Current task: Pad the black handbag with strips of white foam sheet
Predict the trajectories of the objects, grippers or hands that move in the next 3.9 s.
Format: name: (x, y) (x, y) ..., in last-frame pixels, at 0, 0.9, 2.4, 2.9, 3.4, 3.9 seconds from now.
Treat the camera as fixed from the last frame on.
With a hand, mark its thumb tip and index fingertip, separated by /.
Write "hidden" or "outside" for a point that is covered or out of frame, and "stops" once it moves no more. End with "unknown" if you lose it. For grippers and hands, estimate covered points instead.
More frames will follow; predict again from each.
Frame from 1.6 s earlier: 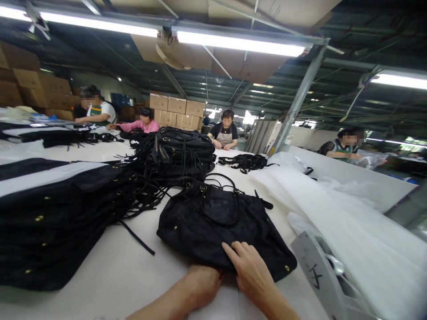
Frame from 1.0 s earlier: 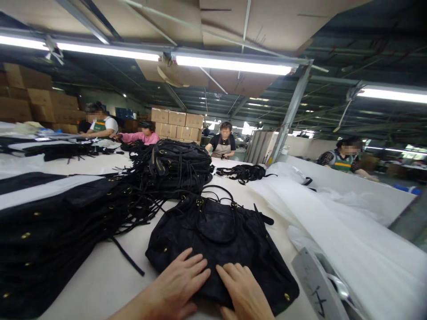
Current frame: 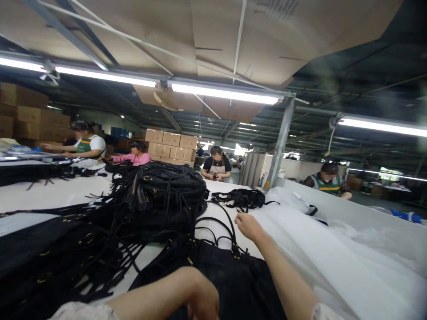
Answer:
black handbag: (217, 283) (228, 283) (226, 270) (233, 284) (236, 282) (236, 282)
right hand: (233, 220)/(235, 224) (242, 234)/(239, 231) (240, 225)/(234, 223) (315, 293)/(323, 300) outside outside

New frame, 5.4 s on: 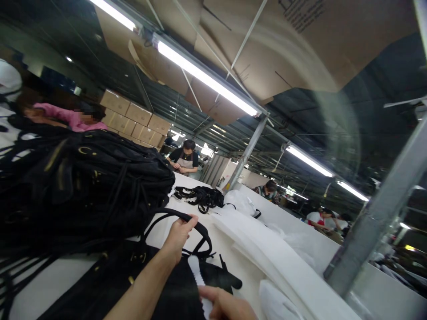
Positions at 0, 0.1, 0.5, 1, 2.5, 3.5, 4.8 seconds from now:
black handbag: (163, 286) (161, 287) (152, 285) (155, 283) (154, 280) (155, 281) (162, 304)
long white foam strip: hidden hidden (158, 232) (158, 232) hidden hidden (173, 218)
small white foam tie: hidden (194, 285) (190, 232) (198, 214) (194, 209) (193, 210) (180, 206)
left hand: (201, 217)/(196, 218) (199, 217)/(194, 217) (197, 213)/(192, 215) (194, 213)/(191, 214) (187, 209)/(190, 213) (183, 211)/(189, 210) (173, 233)/(182, 233)

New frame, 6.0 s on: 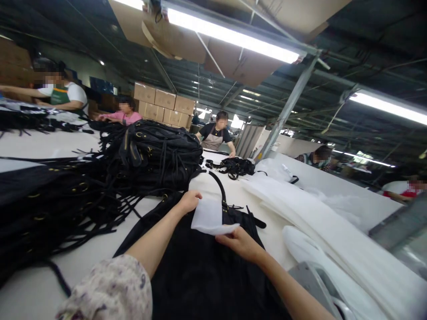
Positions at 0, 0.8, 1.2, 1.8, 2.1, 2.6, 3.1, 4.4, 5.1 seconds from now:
black handbag: (204, 262) (203, 287) (201, 282) (204, 285) (207, 267) (202, 252) (198, 255) (198, 255) (197, 259)
long white foam strip: (208, 212) (227, 240) stops
left hand: (207, 198)/(205, 197) outside/(198, 314) outside/(198, 311) (183, 316)/outside (201, 271)/(192, 271) (221, 260)/(211, 262) (218, 254)/(212, 264) stops
right hand: (216, 239)/(212, 236) outside outside outside (257, 311)/(268, 318) (234, 278)/(248, 275) outside/(295, 303) outside outside

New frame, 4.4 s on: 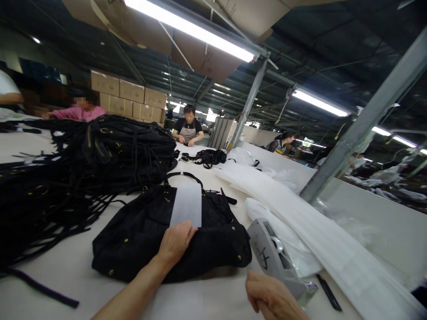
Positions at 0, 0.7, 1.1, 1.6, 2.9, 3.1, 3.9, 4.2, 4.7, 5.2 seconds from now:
left hand: (193, 227)/(188, 235) (193, 227)/(188, 235) (193, 227)/(188, 235) (194, 228)/(189, 237) (140, 224)/(133, 231) (155, 241)/(150, 235) (164, 238)/(160, 233) (179, 245)/(173, 232) (177, 246)/(171, 246) (177, 246)/(170, 249)
right hand: (256, 295)/(250, 307) (239, 262)/(231, 262) (233, 258)/(229, 263) (244, 290)/(222, 278) (204, 249)/(206, 243) (204, 249)/(207, 244) (198, 249)/(205, 238) (206, 248)/(206, 235) (230, 252)/(225, 243) (214, 254)/(207, 254)

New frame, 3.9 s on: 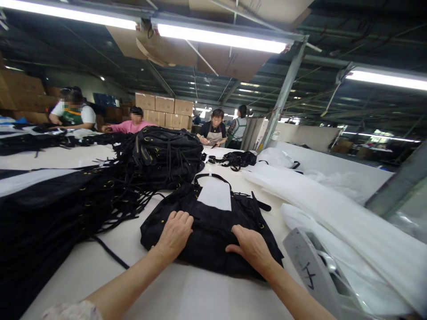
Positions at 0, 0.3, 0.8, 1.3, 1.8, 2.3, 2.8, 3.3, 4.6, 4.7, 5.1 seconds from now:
left hand: (195, 231)/(192, 226) (210, 241)/(204, 227) (207, 240)/(202, 239) (207, 241)/(202, 242) (194, 255)/(198, 258) (186, 266)/(186, 268) (211, 263)/(203, 264) (239, 240)/(243, 243) (245, 260)/(250, 255) (241, 259)/(243, 249) (225, 272)/(226, 248)
right hand: (228, 248)/(235, 238) (236, 248)/(236, 235) (264, 258)/(258, 247) (245, 256)/(238, 254) (248, 271)/(231, 263) (260, 290)/(230, 270) (232, 291)/(219, 260) (286, 279)/(255, 254) (248, 230)/(248, 215) (253, 233)/(252, 222) (219, 225)/(212, 222)

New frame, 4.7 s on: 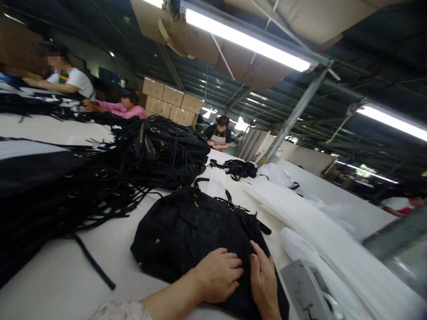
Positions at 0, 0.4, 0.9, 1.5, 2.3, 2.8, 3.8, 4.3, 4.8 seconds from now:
black handbag: (207, 247) (209, 246) (204, 226) (203, 232) (202, 233) (207, 236) (191, 218) stops
long white foam strip: (217, 184) (217, 184) (217, 184) (217, 184) (217, 184) (217, 184) (217, 184) (215, 194) (212, 212)
left hand: (239, 292)/(242, 279) (219, 305)/(223, 274) (173, 270)/(181, 264) (141, 255)/(137, 246) (125, 236)/(130, 232) (172, 230)/(180, 224) unknown
right hand: (254, 259)/(252, 246) (219, 246)/(211, 241) (175, 225)/(171, 228) (153, 259)/(141, 244) (143, 285)/(127, 261) unknown

